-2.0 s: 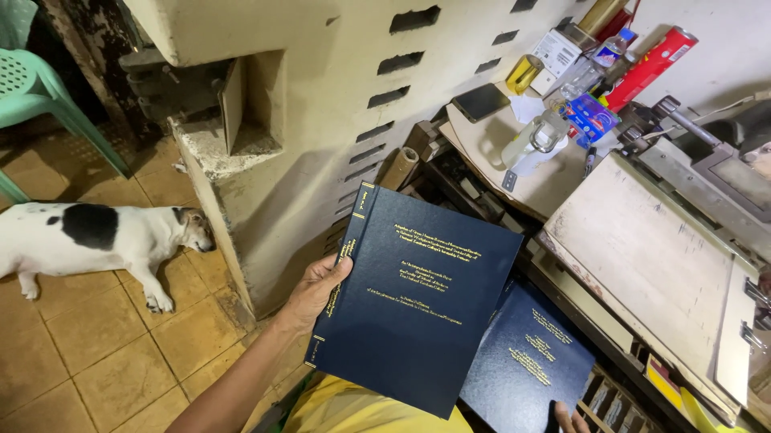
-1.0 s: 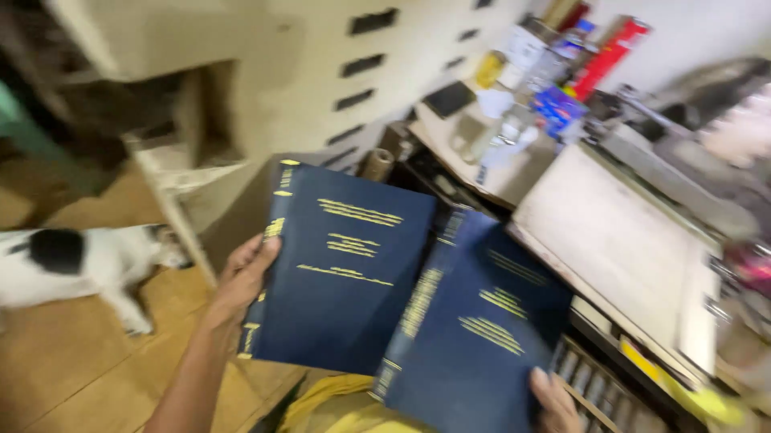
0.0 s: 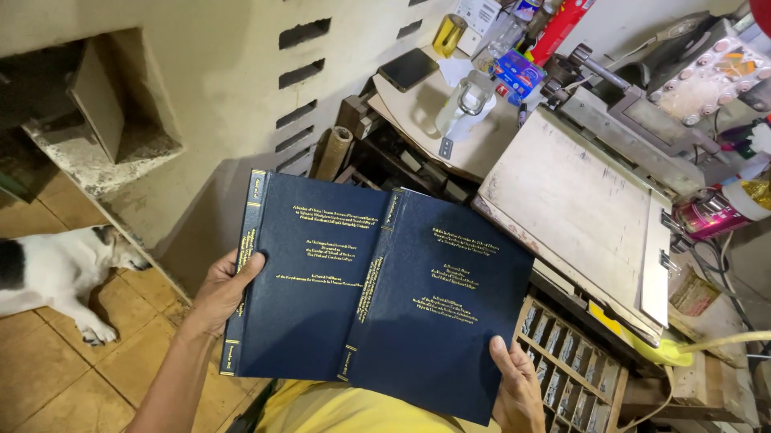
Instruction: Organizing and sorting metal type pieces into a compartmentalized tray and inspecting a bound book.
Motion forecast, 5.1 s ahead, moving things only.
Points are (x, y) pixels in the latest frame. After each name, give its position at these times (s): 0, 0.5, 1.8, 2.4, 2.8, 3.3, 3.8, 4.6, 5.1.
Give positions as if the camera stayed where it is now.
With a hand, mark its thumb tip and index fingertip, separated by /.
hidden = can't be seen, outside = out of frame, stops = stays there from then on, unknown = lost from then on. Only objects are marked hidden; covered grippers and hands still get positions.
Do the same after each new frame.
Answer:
navy hardbound book with gold lettering: (308, 274) (304, 274) (280, 274) (280, 274) (280, 274) (294, 277) stops
navy hardbound book with gold lettering: (438, 303) (425, 301) (394, 295) (393, 293) (396, 293) (419, 292) (423, 293) stops
left hand: (261, 258)/(272, 249) (261, 256)/(272, 244) (248, 257)/(257, 256) (247, 257)/(255, 259) (248, 258)/(258, 254) (252, 257)/(268, 250) stops
right hand: (492, 336)/(482, 330) (483, 334)/(468, 324) (450, 319)/(432, 308) (446, 322)/(432, 311) (450, 318)/(438, 304) (471, 315)/(468, 302) (477, 315)/(471, 305) (477, 318)/(467, 313) (478, 319)/(468, 313)

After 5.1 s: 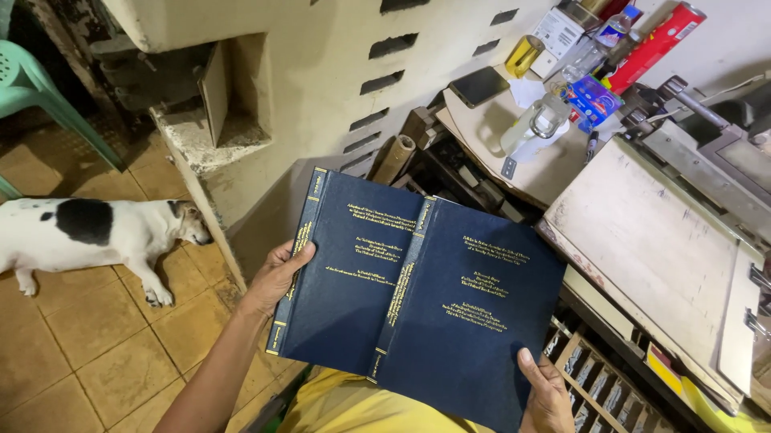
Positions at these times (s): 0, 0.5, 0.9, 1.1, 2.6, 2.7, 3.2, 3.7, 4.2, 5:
left hand: (313, 246)/(327, 243) (313, 247)/(327, 244) (313, 249)/(322, 243) (312, 248)/(322, 246) (312, 249)/(316, 256) (311, 249)/(318, 254) (313, 249)/(313, 261) stops
right hand: (523, 345)/(512, 336) (522, 345)/(514, 339) (517, 350)/(508, 337) (513, 349)/(505, 335) stops

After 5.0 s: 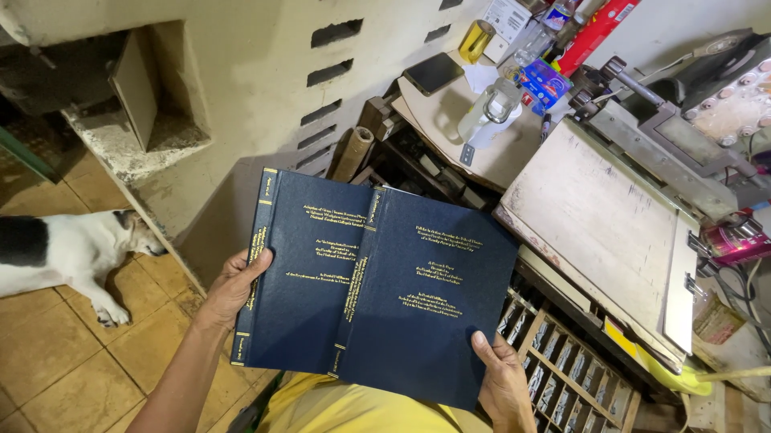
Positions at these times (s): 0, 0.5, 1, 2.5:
navy hardbound book with gold lettering: (424, 296) (423, 296) (416, 294) (487, 310)
left hand: (270, 253)/(273, 264) (270, 254)/(274, 264) (273, 255)/(281, 257) (331, 296)/(324, 287)
right hand: (476, 333)/(469, 326) (475, 334)/(468, 328) (470, 323)/(461, 311) (515, 420)/outside

